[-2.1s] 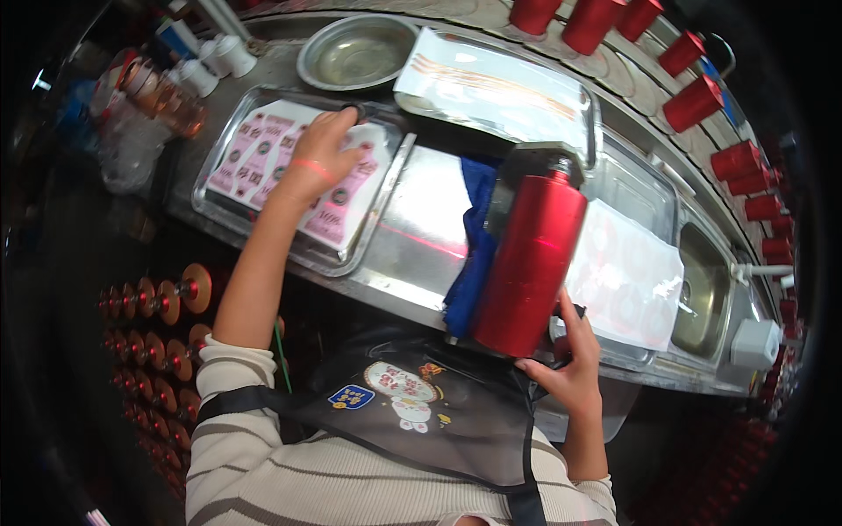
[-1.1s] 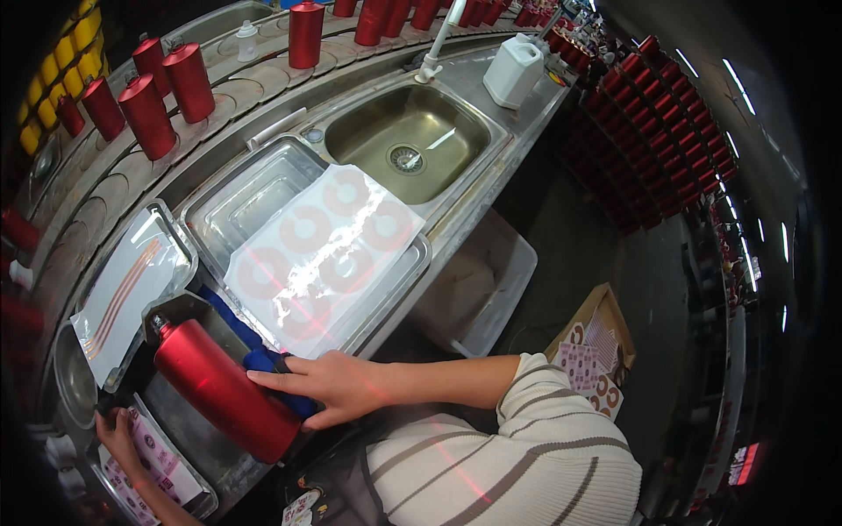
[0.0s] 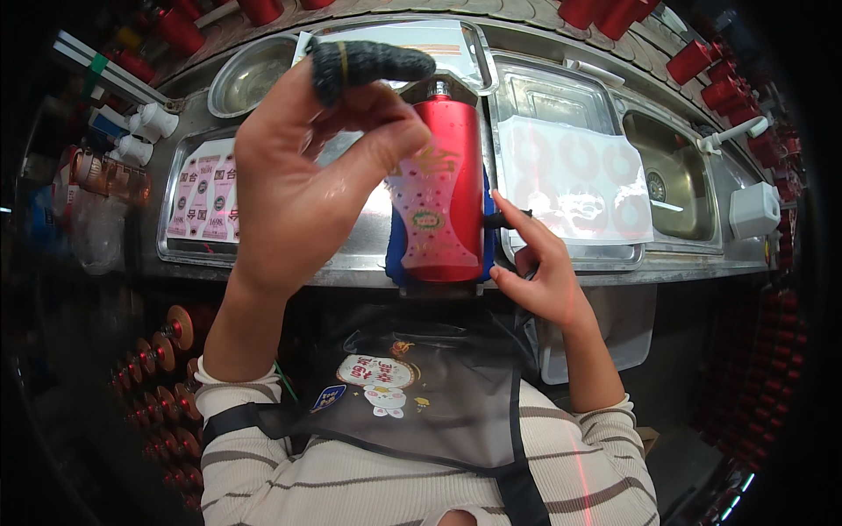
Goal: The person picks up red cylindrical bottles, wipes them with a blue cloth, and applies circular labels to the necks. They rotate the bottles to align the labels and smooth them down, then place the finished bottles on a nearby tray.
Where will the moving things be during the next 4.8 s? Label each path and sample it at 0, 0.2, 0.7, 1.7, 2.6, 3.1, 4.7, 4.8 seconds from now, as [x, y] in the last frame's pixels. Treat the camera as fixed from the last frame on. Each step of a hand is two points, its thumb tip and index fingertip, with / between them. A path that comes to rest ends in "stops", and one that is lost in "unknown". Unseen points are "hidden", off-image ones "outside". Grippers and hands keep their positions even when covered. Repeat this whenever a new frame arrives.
pink label decal with gold lettering: [428, 214] [432, 186] [440, 201] [447, 209] [451, 228] [452, 222] [455, 198] [454, 199]
left hand: [411, 136]/[398, 74] [426, 110]/[424, 78] [446, 229]/[409, 162] [453, 264]/[450, 174] [444, 274]/[398, 163] [444, 269]/[397, 160] [432, 252]/[411, 153] [433, 252]/[413, 154]
right hand: [500, 272]/[499, 193] [488, 240]/[507, 173] [455, 246]/[493, 166] [451, 215]/[457, 132] [453, 246]/[457, 162] [452, 243]/[460, 154] [468, 244]/[474, 159] [468, 246]/[472, 161]

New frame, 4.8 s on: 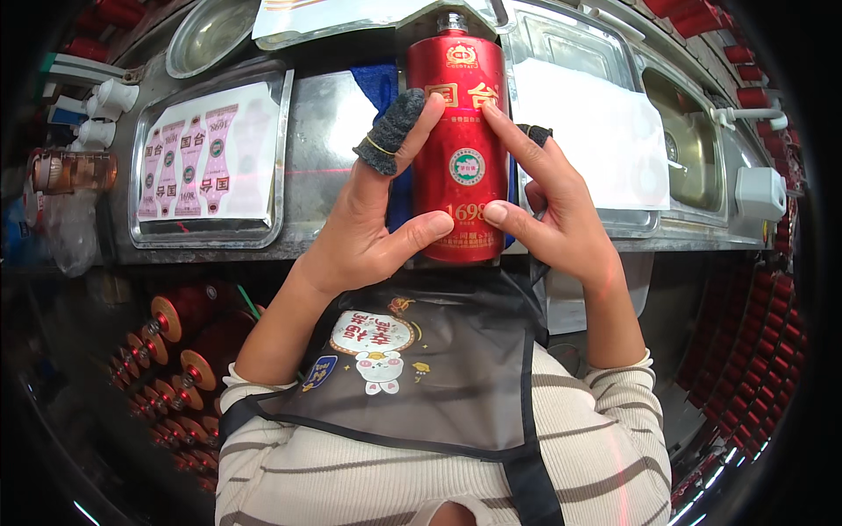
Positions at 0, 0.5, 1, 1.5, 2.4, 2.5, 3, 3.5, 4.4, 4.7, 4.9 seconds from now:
pink label decal with gold lettering: [464, 150] [464, 149] [463, 147] [439, 141] [459, 161] [456, 150] [465, 140] [453, 143] [490, 147] stops
dark blue squeegee card: hidden hidden hidden [551, 177] [491, 125] [517, 31] [473, 188] [539, 227] [447, 282] [483, 223] [500, 246]
left hand: [448, 222]/[424, 102] [450, 222]/[428, 101] [447, 216]/[433, 101] [445, 241]/[391, 112] [467, 246]/[403, 110] [469, 248]/[400, 111] [435, 248]/[378, 123] [451, 231]/[388, 140] [470, 243]/[416, 142] [483, 242]/[418, 139] [482, 241]/[415, 137]
right hand: [488, 214]/[493, 110] [480, 226]/[488, 108] [475, 226]/[487, 106] [562, 119]/[541, 105] [483, 93]/[484, 51] [496, 59]/[497, 23] [479, 223]/[471, 211] [533, 209]/[549, 198] [444, 298]/[434, 293] [483, 255]/[470, 247] [479, 276]/[462, 263]

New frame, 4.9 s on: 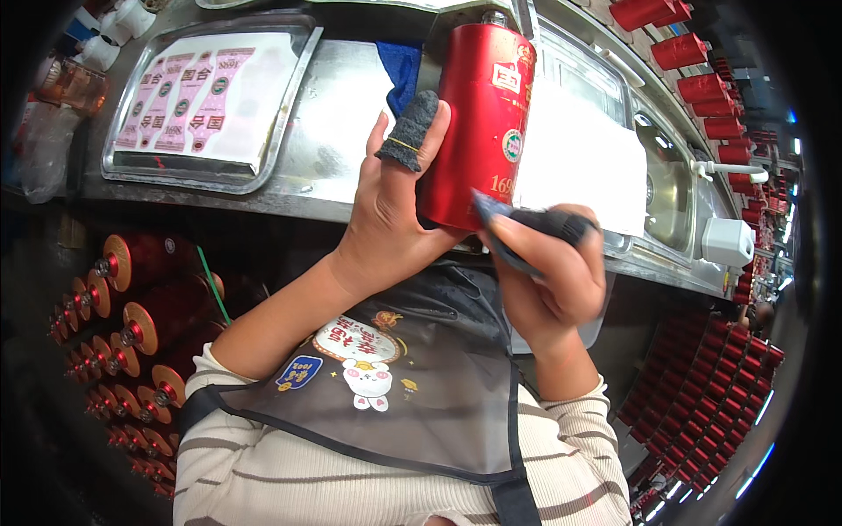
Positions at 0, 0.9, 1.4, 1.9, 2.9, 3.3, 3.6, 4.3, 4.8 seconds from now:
pink label decal with gold lettering: [510, 131] [484, 130] [492, 129] [496, 135] [502, 124] [490, 125] stops
dark blue squeegee card: [507, 224] [544, 81] [564, 116] [566, 161] [571, 115] [481, 213] [533, 221] [546, 204] [553, 191]
left hand: [478, 225]/[442, 107] [458, 244]/[419, 128] [476, 133]/[447, 110] [496, 105]/[486, 78] [514, 138]/[488, 130] [434, 194]/[429, 163] [460, 192]/[437, 119] outside outside
right hand: [476, 255]/[472, 230] [537, 94]/[551, 76] [558, 100]/[568, 103] [562, 138]/[569, 140] [576, 97]/[583, 94] [480, 230]/[470, 220] [536, 200]/[541, 203] [561, 181]/[558, 183] [560, 164]/[561, 170]

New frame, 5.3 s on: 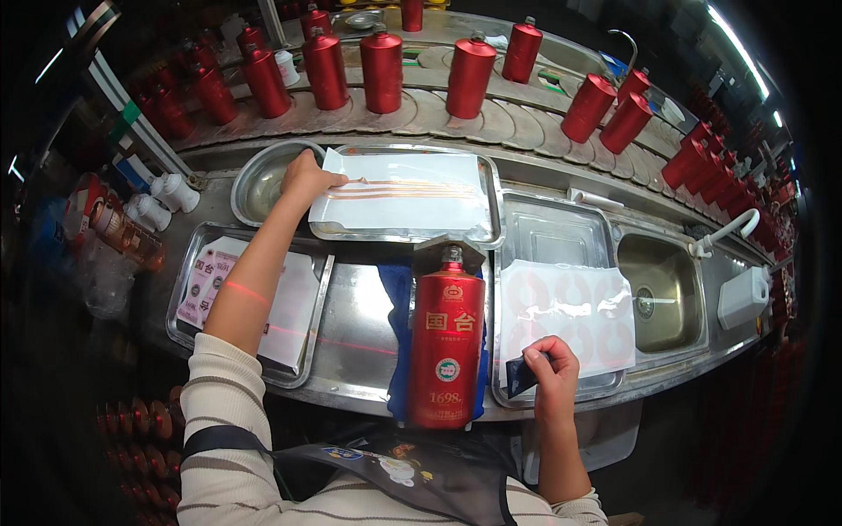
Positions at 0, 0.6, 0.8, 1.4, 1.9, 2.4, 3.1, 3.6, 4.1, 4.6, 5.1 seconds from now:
dark blue squeegee card: [522, 375] [513, 370] [513, 365] [560, 327] [576, 418] [541, 436] [498, 455] [497, 452] [494, 450] stops
thin gold strip decal: [401, 183] [419, 186] [415, 185] [480, 187] [563, 383] [437, 429] [449, 408] stops
left hand: [343, 182]/[311, 162] [354, 181]/[346, 170] [345, 172]/[338, 164] [486, 143]/[496, 99] [538, 358]/[555, 297] [409, 432]/[404, 406] [415, 409]/[403, 384] [417, 406]/[403, 389] stops
right hand: [526, 351]/[527, 353] [512, 346]/[513, 348] [515, 343]/[515, 347] [579, 273]/[584, 236] [547, 383]/[536, 377] [471, 438]/[473, 435] [484, 414]/[487, 418] [485, 409]/[487, 413] [482, 408]/[486, 414] stops

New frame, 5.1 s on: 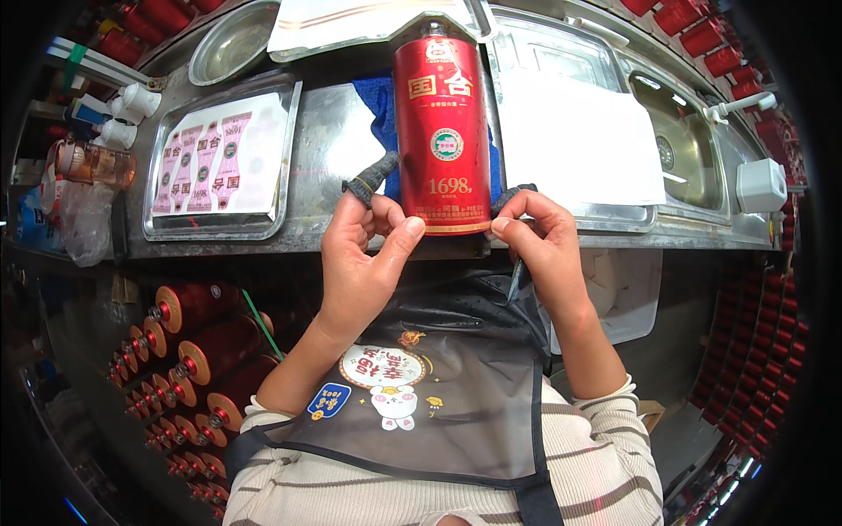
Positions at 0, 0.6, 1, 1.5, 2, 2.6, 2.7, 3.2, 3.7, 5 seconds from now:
thin gold strip decal: [457, 227] [456, 230] [457, 230] [450, 231] [460, 232] [456, 228] [445, 226] [475, 223] [470, 219] [460, 220]
left hand: [418, 222]/[398, 211] [408, 213]/[383, 161] [437, 225]/[402, 165] [452, 245]/[409, 169] [437, 224]/[414, 171] [456, 239]/[420, 174] [459, 229]/[421, 172] [421, 210]/[420, 170] [419, 207]/[413, 159] [434, 264]/[412, 256]
right hand: [496, 222]/[502, 232] [518, 202]/[499, 215] [480, 222]/[497, 214] [487, 220]/[503, 212] [480, 218]/[506, 213] [492, 220]/[512, 211] [493, 219]/[512, 210] [504, 206]/[512, 202] [504, 204]/[513, 201] [480, 212]/[501, 210]

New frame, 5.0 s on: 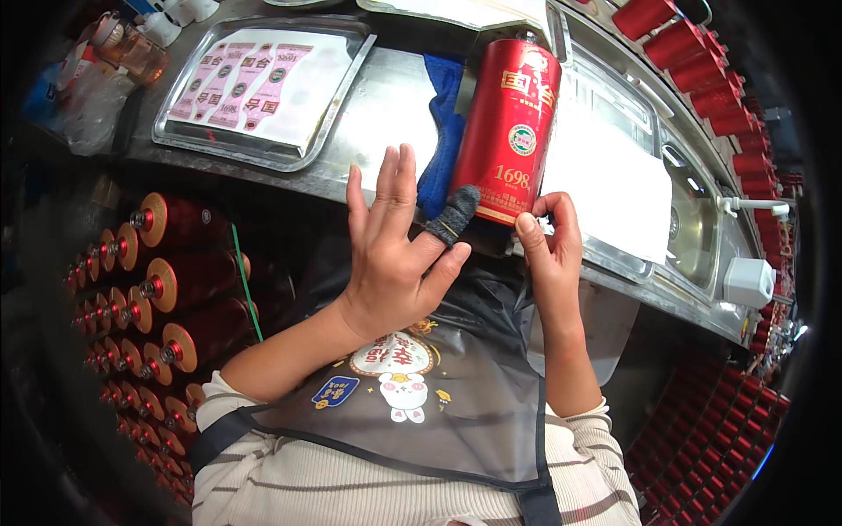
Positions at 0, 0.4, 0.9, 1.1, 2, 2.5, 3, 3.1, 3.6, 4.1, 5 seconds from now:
pink label decal with gold lettering: [524, 131] [519, 126] [473, 123] [475, 124] [484, 91] [471, 83] [486, 84] [491, 86] hidden hidden hidden
dark blue squeegee card: hidden hidden hidden [567, 296] hidden hidden [562, 298] [560, 297] [551, 305] [558, 294] [554, 307]
thin gold strip decal: [496, 216] [513, 214] [493, 221] [490, 220] [513, 225] [495, 225] [522, 227] [506, 223] [488, 224] [533, 230] [493, 224]
left hand: [461, 249]/[438, 235] [497, 246]/[497, 227] [444, 240]/[444, 202] [442, 244]/[439, 221] [493, 225]/[505, 178] [441, 249]/[439, 217] [471, 241]/[502, 220] [492, 238]/[517, 221] [442, 240]/[443, 200] [479, 249]/[482, 239] [439, 240]/[438, 216]
right hand: [517, 214]/[532, 219] [525, 227]/[531, 210] [532, 249]/[540, 240] [537, 234]/[547, 234] [540, 252]/[543, 246] [552, 246]/[559, 251] [544, 234]/[550, 241] [541, 233]/[546, 239] [532, 240]/[535, 245] [544, 231]/[545, 240] [539, 236]/[540, 244]

